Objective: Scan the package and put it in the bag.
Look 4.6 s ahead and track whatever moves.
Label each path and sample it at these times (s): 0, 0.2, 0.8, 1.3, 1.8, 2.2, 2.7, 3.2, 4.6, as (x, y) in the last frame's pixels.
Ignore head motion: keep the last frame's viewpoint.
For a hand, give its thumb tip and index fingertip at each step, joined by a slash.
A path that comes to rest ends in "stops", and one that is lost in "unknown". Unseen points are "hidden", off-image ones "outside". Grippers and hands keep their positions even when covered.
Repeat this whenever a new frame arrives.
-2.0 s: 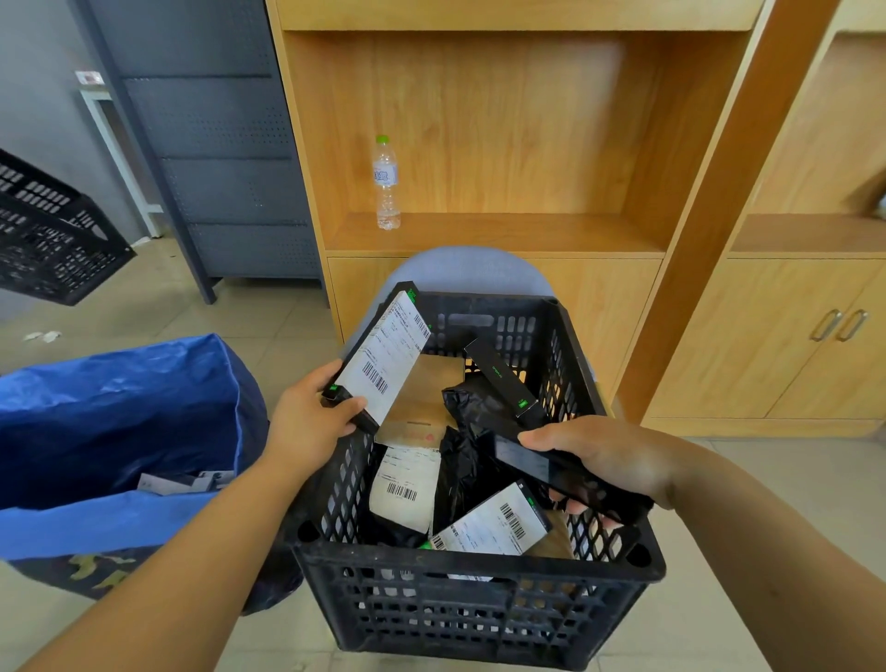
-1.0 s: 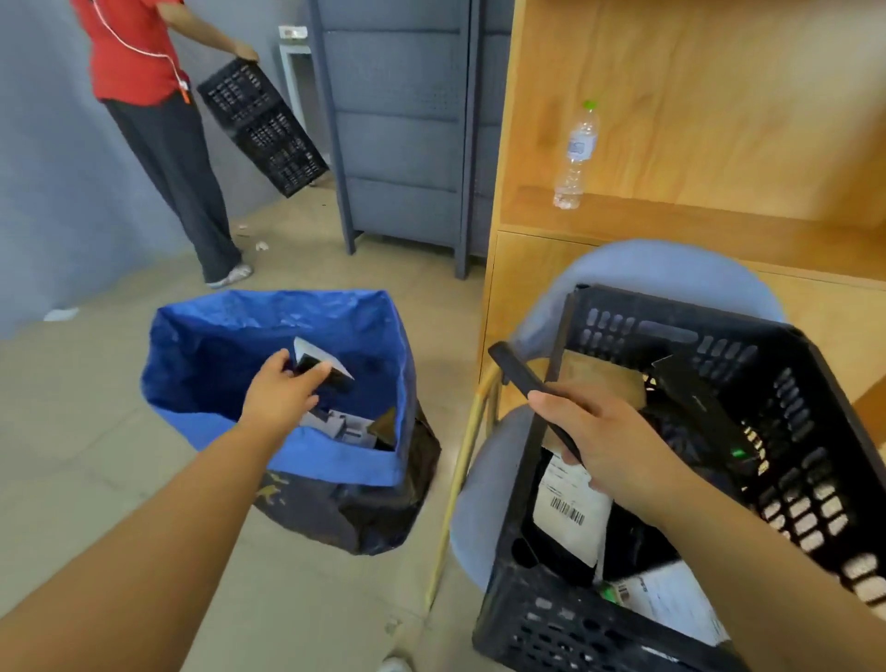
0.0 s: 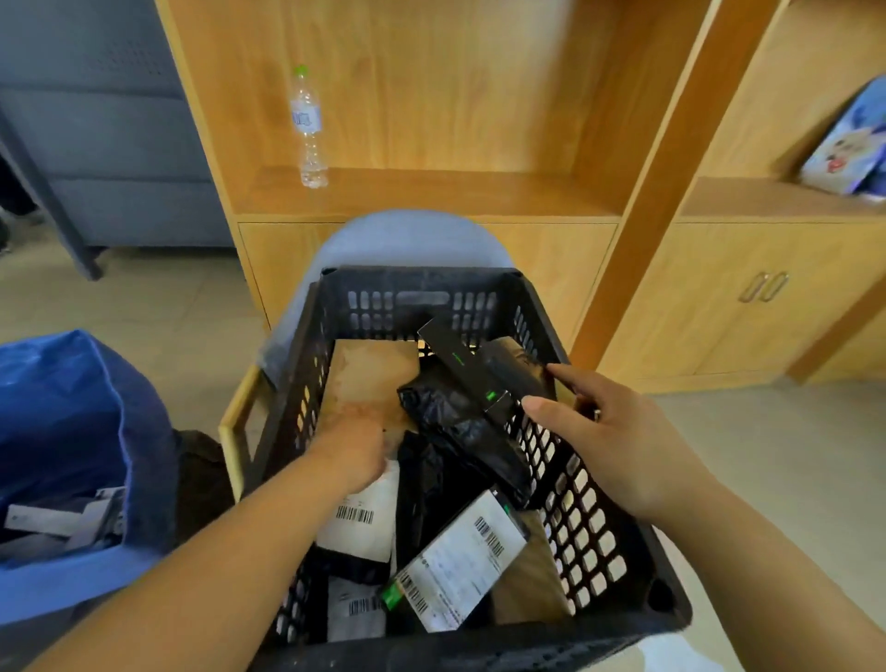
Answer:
black handheld barcode scanner: (523, 374) (531, 353) (549, 356) (602, 428) (579, 505) (573, 495) (363, 461) (267, 441) (570, 420)
brown cardboard box with white labels: (368, 388) (372, 382) (369, 389) (379, 351) (364, 396) (360, 391) (9, 429) hidden hidden
left hand: (383, 453)/(377, 418) (368, 445)/(375, 397) (369, 445)/(389, 385) (360, 412)/(330, 383) (344, 491)/(312, 444) (339, 486)/(306, 438) outside (48, 491)/(39, 489) (455, 573)/(436, 522)
right hand: (529, 389)/(531, 359) (541, 365)/(544, 334) (564, 373)/(560, 341) (617, 451)/(603, 422) (597, 541)/(580, 471) (583, 534)/(574, 461) (356, 502)/(373, 425) (252, 470)/(281, 421) (574, 443)/(575, 404)

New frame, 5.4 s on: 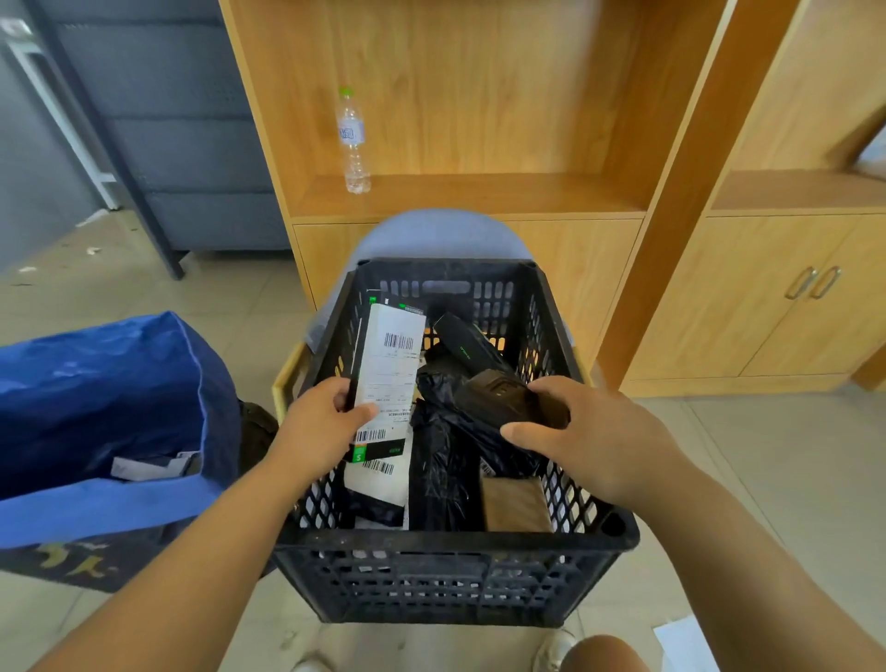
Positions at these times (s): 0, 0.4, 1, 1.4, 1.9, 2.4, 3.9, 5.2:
black handheld barcode scanner: (504, 402) (499, 396) (306, 381) (314, 371) (482, 370) (572, 341) (556, 348) (539, 361)
slim black and green box with white label: (385, 377) (373, 371) (86, 367) (135, 452) hidden hidden hidden hidden
black plastic parcel with white label: (468, 423) (468, 423) (468, 423) (468, 423) (468, 423) (482, 415) (441, 390) (416, 345)
left hand: (372, 401)/(372, 393) (359, 395)/(356, 382) (93, 379)/(87, 394) (149, 396)/(154, 403) (366, 405)/(364, 408) (470, 369)/(419, 361) (437, 382)/(411, 417) (407, 393)/(392, 353)
right hand: (499, 420)/(517, 383) (490, 417)/(508, 376) (292, 404)/(313, 370) (299, 396)/(329, 358) (472, 394)/(494, 358) (565, 354)/(576, 334) (551, 364)/(564, 342) (534, 377)/(558, 365)

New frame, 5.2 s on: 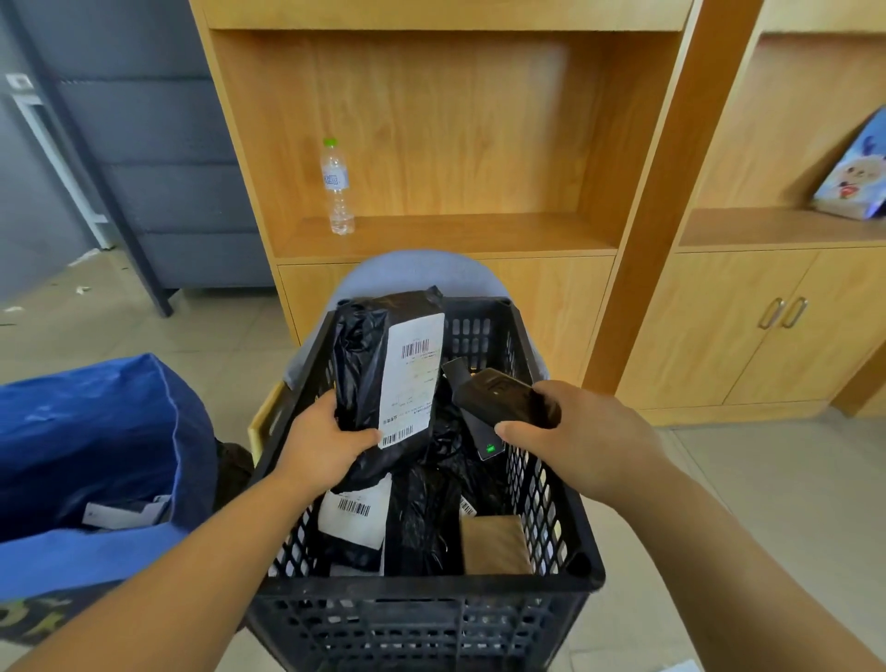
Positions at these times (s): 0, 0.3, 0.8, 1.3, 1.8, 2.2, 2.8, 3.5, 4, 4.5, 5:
black handheld barcode scanner: (501, 400) (524, 406) (333, 409) (256, 406) (364, 406) (488, 367) (563, 334) (582, 366) (549, 444) (529, 374) (508, 372)
thick black box with green stripe: (476, 423) (476, 423) (476, 423) (476, 423) (476, 423) (476, 423) (472, 408) (427, 373) (426, 501) (409, 433) (401, 447)
black plastic parcel with white label: (388, 385) (369, 379) (115, 365) outside hidden hidden hidden hidden hidden hidden hidden
left hand: (378, 433)/(365, 393) (366, 429)/(351, 394) (166, 417)/(146, 393) (63, 432)/(10, 427) (211, 393)/(206, 382) (408, 422)/(402, 424) (492, 405)/(458, 406) (422, 398)/(410, 375) (399, 546)/(402, 491) (415, 461)/(407, 455) (408, 446)/(388, 442)
right hand: (495, 417)/(521, 404) (508, 394)/(510, 419) (326, 359)/(308, 405) (242, 360)/(241, 405) (346, 370)/(348, 380) (483, 378)/(487, 374) (558, 342)/(569, 318) (572, 379)/(587, 349) (538, 464)/(552, 419) (517, 386)/(533, 357) (499, 381)/(513, 354)

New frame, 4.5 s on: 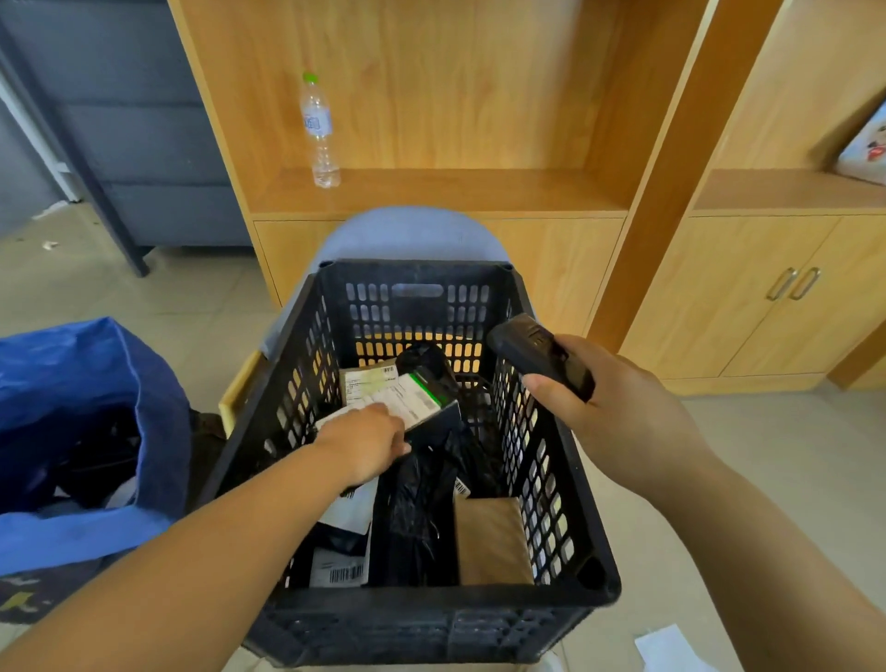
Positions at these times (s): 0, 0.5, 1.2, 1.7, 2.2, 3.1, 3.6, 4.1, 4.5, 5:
black handheld barcode scanner: (540, 355) (514, 350) (503, 392) (502, 388) (350, 360) (263, 359) (469, 359) (509, 359) (517, 353) (528, 355)
thick black box with green stripe: (399, 413) (391, 427) (395, 392) (375, 389) (152, 345) outside hidden hidden hidden hidden
long black plastic parcel with white label: (414, 515) (414, 515) (414, 515) (414, 515) (414, 515) (414, 515) (414, 515) (409, 520) (405, 451) (375, 454)
left hand: (405, 444)/(397, 436) (399, 425)/(377, 420) (369, 410)/(350, 382) (366, 417)/(339, 393) (145, 375)/(129, 372) (101, 409)/(106, 427) (384, 441)/(366, 440) (431, 488)/(398, 476) (429, 424)/(397, 393) (423, 436)/(407, 415)
right hand: (528, 370)/(544, 334) (504, 361)/(519, 328) (504, 401)/(519, 395) (503, 399)/(515, 382) (324, 391)/(356, 326) (230, 386)/(274, 329) (449, 387)/(469, 337) (499, 380)/(509, 342) (509, 369)/(516, 340) (516, 372)/(525, 341)

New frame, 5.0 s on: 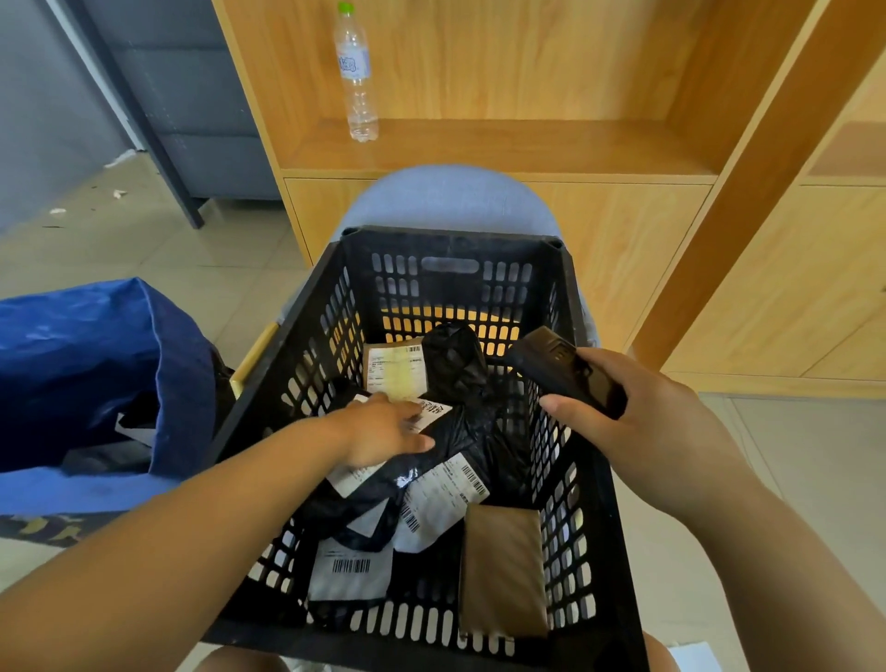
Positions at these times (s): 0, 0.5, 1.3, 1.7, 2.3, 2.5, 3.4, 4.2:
black handheld barcode scanner: (565, 371) (561, 374) (544, 370) (516, 393) (498, 385) (477, 371) (307, 327) (527, 356)
long black plastic parcel with white label: (385, 450) (409, 457) (390, 446) (395, 360) (366, 349) (339, 338) hidden hidden
small black plastic parcel with white label: (353, 520) (353, 520) (353, 520) (353, 520) (353, 520) (353, 520) (353, 520) (369, 463)
left hand: (436, 440)/(423, 409) (443, 492)/(410, 410) (397, 453)/(352, 408) (374, 386)/(342, 355) (347, 379)/(320, 344) (328, 368)/(304, 341) (89, 331)/(94, 342) (389, 476)/(366, 418)
right hand: (545, 396)/(563, 349) (542, 397)/(556, 357) (538, 385)/(554, 344) (512, 410)/(527, 367) (488, 409)/(513, 354) (464, 394)/(497, 332) (279, 345)/(328, 292) (516, 380)/(542, 327)

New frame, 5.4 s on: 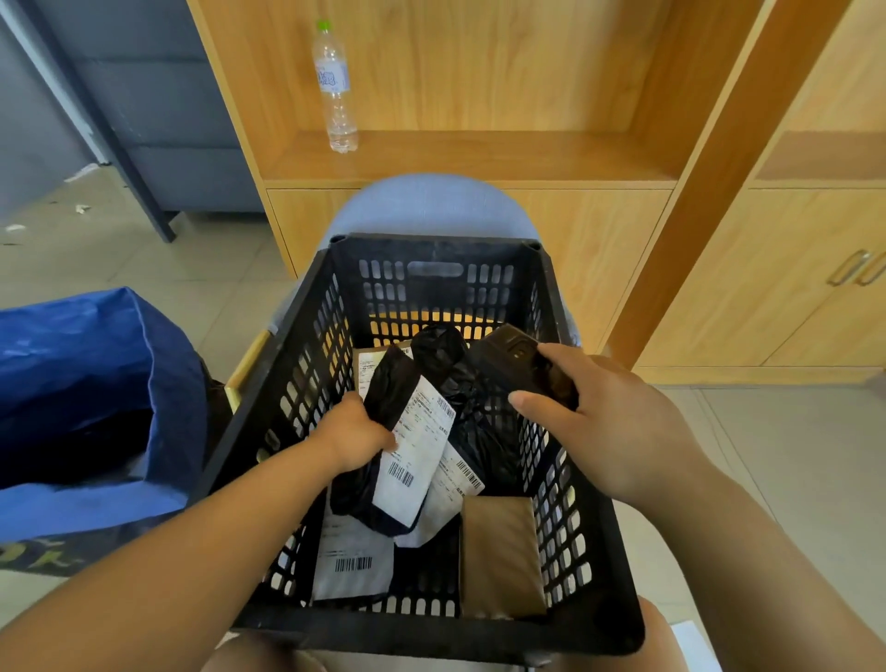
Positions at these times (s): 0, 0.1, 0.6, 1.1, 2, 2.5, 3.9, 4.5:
black handheld barcode scanner: (523, 364) (521, 369) (507, 383) (476, 371) (307, 341) (521, 348) (549, 367) (504, 390)
small black plastic parcel with white label: (401, 443) (404, 425) (352, 366) (293, 354) hidden hidden hidden hidden
crumpled black plastic parcel with white label: (454, 482) (454, 482) (454, 482) (454, 482) (454, 482) (454, 482) (417, 446) (375, 360)
left hand: (394, 444)/(367, 406) (390, 428)/(365, 392) (336, 393)/(294, 333) (287, 379)/(233, 329) (83, 354)/(88, 374) (395, 392)/(388, 394) (400, 426)/(393, 418) (340, 372)/(338, 363)
right hand: (512, 386)/(531, 338) (513, 390)/(530, 342) (498, 406)/(520, 359) (458, 404)/(494, 330) (281, 368)/(326, 303) (504, 379)/(535, 320) (539, 396)/(563, 336) (497, 421)/(523, 364)

